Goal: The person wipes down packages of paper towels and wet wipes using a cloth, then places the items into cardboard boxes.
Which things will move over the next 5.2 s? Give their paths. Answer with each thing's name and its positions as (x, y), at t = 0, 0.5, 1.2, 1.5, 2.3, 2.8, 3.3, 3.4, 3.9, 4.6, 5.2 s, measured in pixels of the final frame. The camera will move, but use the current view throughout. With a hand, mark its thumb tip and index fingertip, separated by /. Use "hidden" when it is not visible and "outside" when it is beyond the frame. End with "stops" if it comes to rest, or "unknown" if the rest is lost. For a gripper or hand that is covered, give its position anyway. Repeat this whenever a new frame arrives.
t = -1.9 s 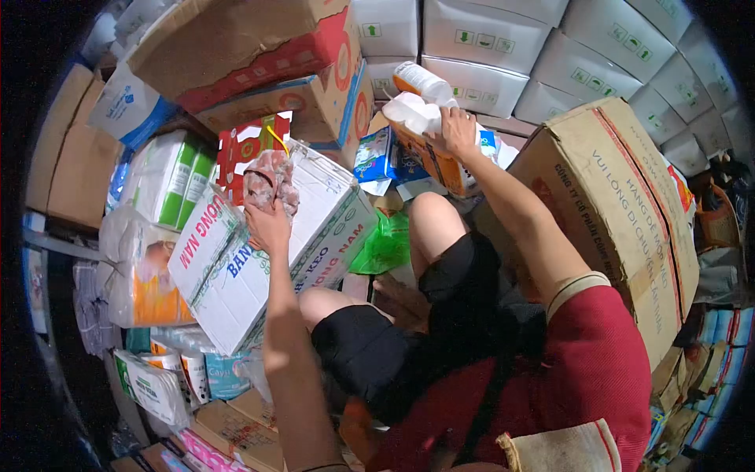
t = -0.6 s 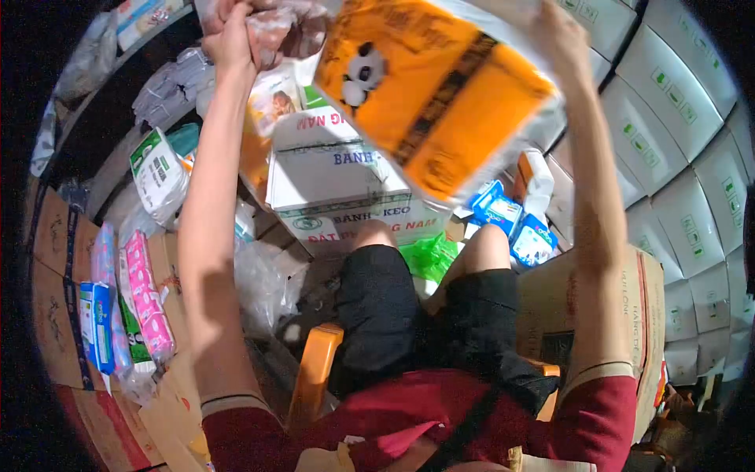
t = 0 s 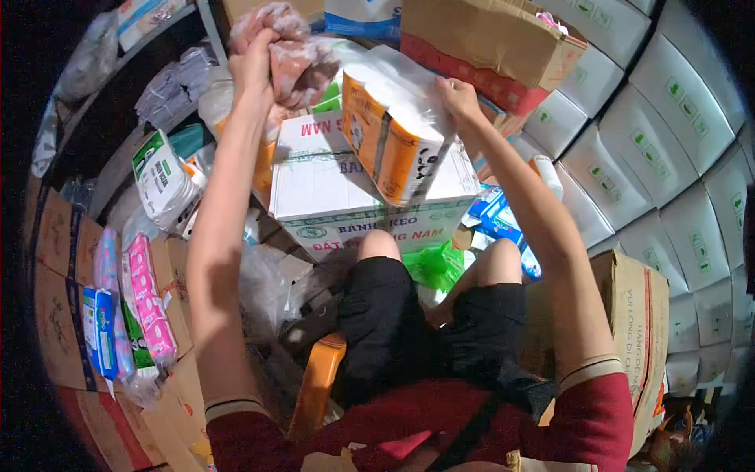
orange panda toilet paper pack: (395, 127) (407, 135) (388, 147) (393, 146) (393, 148) (395, 145) (392, 147) (396, 148) (403, 142) (383, 134) (402, 145)
pink and white patterned cloth: (287, 53) (440, 79) (391, 120) (375, 99) (401, 110) (480, 116) (378, 100) (367, 91) (373, 83) (439, 134) (500, 172)
left hand: (274, 29)/(269, 20) (424, 43)/(427, 29) (358, 52)/(356, 56) (327, 45)/(359, 60) (363, 54)/(349, 63) (416, 113)/(399, 76) (336, 85)/(348, 87) (340, 88)/(347, 90) (365, 90)/(353, 84) (349, 91)/(335, 85) (438, 125)/(412, 86)
right hand: (438, 79)/(439, 90) (460, 39)/(444, 37) (375, 109)/(382, 88) (349, 84)/(367, 69) (400, 103)/(405, 93) (500, 111)/(486, 85) (358, 93)/(364, 75) (351, 86)/(356, 69) (356, 66)/(373, 52) (446, 126)/(453, 112) (511, 159)/(508, 144)

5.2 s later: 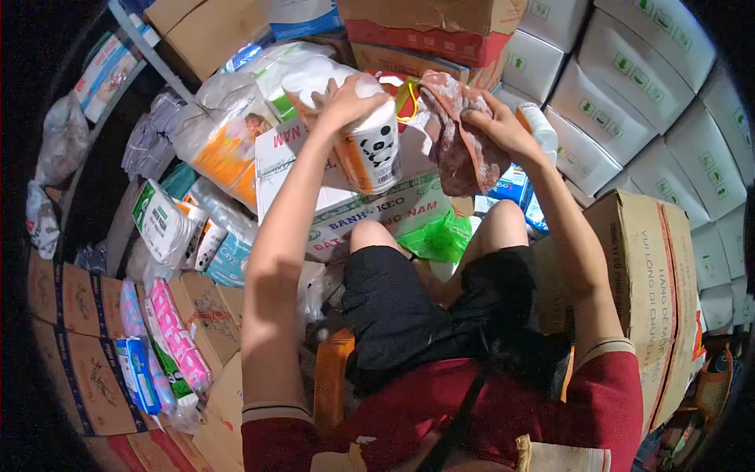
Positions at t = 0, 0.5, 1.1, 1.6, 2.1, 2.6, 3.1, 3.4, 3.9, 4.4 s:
orange panda toilet paper pack: (356, 132) (349, 128) (352, 140) (358, 131) (356, 137) (346, 126) (341, 126) (397, 93) (350, 122) (356, 117)
pink and white patterned cloth: (460, 132) (412, 99) (349, 112) (320, 83) (350, 89) (392, 118) (364, 105) (364, 101) (352, 128) (329, 126)
left hand: (384, 102)/(351, 72) (311, 95)/(312, 102) (295, 81)/(288, 79) (295, 79)/(292, 78) (299, 84)/(291, 77) (315, 87)/(308, 91) (314, 101)/(333, 93) (333, 92)/(346, 92) (302, 106)/(312, 114) (293, 112)/(310, 118)
right hand: (466, 115)/(463, 100) (420, 96)/(423, 64) (324, 98)/(329, 85) (301, 73)/(309, 57) (333, 83)/(344, 71) (404, 100)/(398, 84) (377, 95)/(364, 81) (366, 104)/(359, 84) (352, 136)/(351, 116) (315, 124)/(318, 100)

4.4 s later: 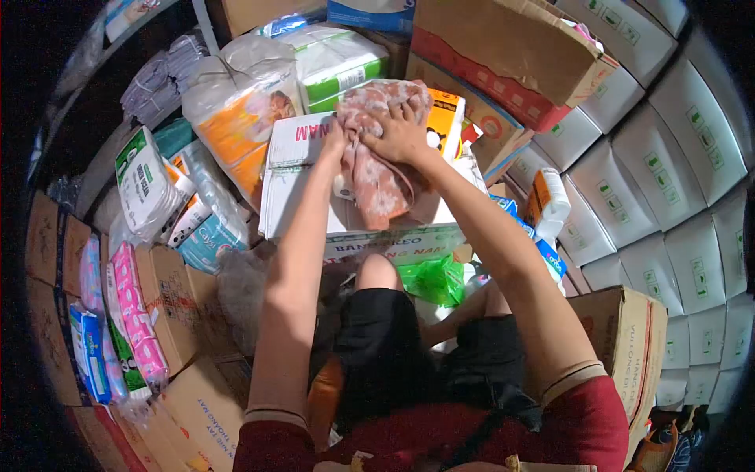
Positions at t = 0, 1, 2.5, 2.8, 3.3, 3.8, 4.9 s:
orange panda toilet paper pack: (403, 142) (398, 145) (397, 156) (400, 146) (400, 147) (400, 143) (403, 140)
pink and white patterned cloth: (377, 144) (416, 172) (412, 117) (407, 167) (451, 202) (449, 141) (454, 169)
left hand: (338, 111)/(350, 123) (363, 119)/(354, 136) (357, 125)/(350, 137) (356, 124)/(346, 137) (361, 128)/(349, 136) (363, 131)/(360, 141) (364, 132)/(363, 136)
right hand: (363, 137)/(372, 109) (422, 187)/(431, 153) (417, 113)/(430, 97) (409, 182)/(417, 150) (471, 215)/(472, 191) (455, 138)/(463, 128) (460, 172)/(448, 179)

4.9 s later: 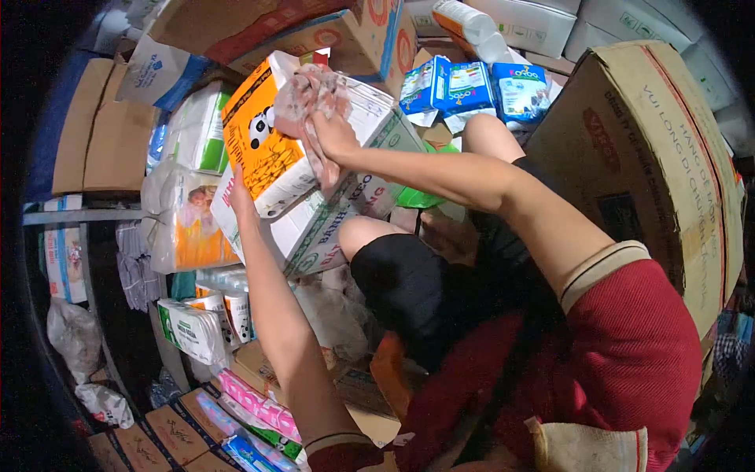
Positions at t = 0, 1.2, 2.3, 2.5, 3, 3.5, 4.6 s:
orange panda toilet paper pack: (271, 132) (279, 133) (268, 149) (263, 155) (276, 137) (241, 127) (245, 117)
pink and white patterned cloth: (314, 112) (259, 198) (257, 85) (263, 103) (308, 76) (322, 90) (342, 119)
left hand: (238, 165)/(247, 163) (247, 173)/(256, 160) (233, 174)/(241, 165) (239, 175)/(241, 165) (230, 139)/(237, 139) (170, 134)/(178, 132) (154, 175)/(169, 171)
right hand: (314, 112)/(325, 120) (279, 203)/(247, 203) (256, 90)/(255, 62) (260, 110)/(253, 72) (311, 97)/(319, 63) (331, 117)/(326, 78) (338, 109)/(341, 74)

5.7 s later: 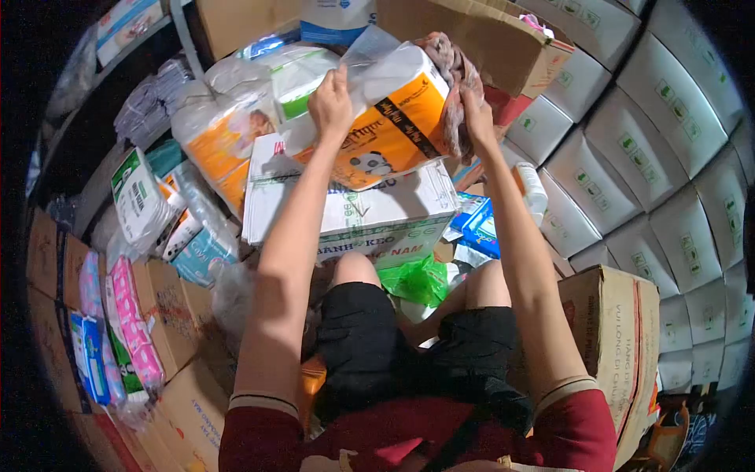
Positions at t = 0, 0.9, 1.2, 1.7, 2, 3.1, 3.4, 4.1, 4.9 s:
orange panda toilet paper pack: (383, 120) (424, 171) (425, 162) (420, 162) (418, 161) (374, 181) (372, 198) (373, 197) (380, 196)
pink and white patterned cloth: (455, 85) (416, 119) (405, 114) (380, 114) (458, 137) (366, 230) (356, 177) (341, 151) (395, 155)
left hand: (345, 67)/(344, 85) (388, 145)/(380, 143) (354, 99)/(355, 97) (341, 103)/(349, 98) (348, 105)/(354, 98) (329, 129)/(346, 130) (336, 142)/(353, 141) (326, 141)/(330, 136) (334, 139)/(342, 136)
right hand: (464, 90)/(461, 96) (435, 132)/(440, 102) (416, 135)/(418, 105) (366, 135)/(376, 102) (466, 141)/(470, 115) (384, 254)/(370, 219) (369, 175)/(367, 145) (328, 162)/(329, 140) (399, 152)/(402, 135)

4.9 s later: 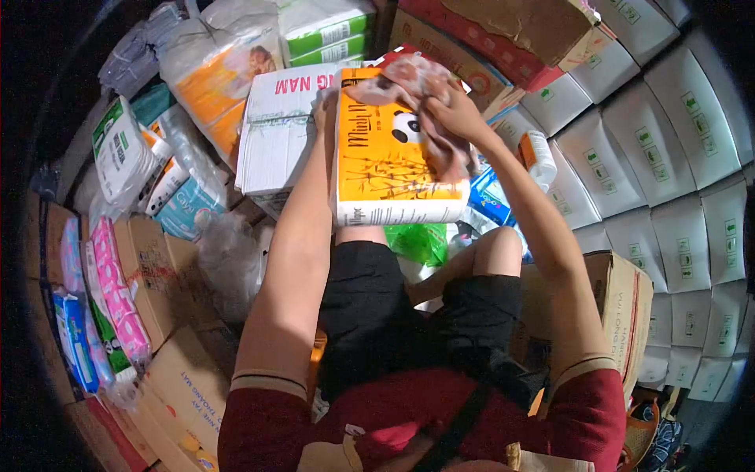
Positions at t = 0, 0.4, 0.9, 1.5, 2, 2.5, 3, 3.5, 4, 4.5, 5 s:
orange panda toilet paper pack: (399, 146) (394, 149) (395, 132) (396, 150) (400, 145) (387, 148) (395, 138) (390, 139) (394, 150) (362, 168) (256, 221)
pink and white patterned cloth: (422, 104) (372, 88) (384, 155) (386, 82) (376, 83) (417, 134) (392, 182) (451, 139) (448, 88) (447, 94) (429, 125)
left hand: (353, 78)/(361, 76) (354, 71)/(363, 68) (339, 114)/(349, 111) (342, 88)/(361, 79) (342, 81)/(359, 72) (349, 79)/(356, 73) (336, 104)/(342, 99) (344, 80)/(353, 76) (353, 92)/(362, 88) (343, 111)/(275, 108) (194, 174)/(150, 155)
right hand: (429, 101)/(431, 82) (349, 84)/(354, 62) (388, 206)/(380, 158) (366, 57)/(382, 64) (360, 53)/(369, 54) (446, 158)/(434, 130) (431, 223)/(407, 205) (480, 137)/(469, 131) (456, 123)/(458, 114) (452, 123)/(453, 117) (445, 120)/(449, 119)

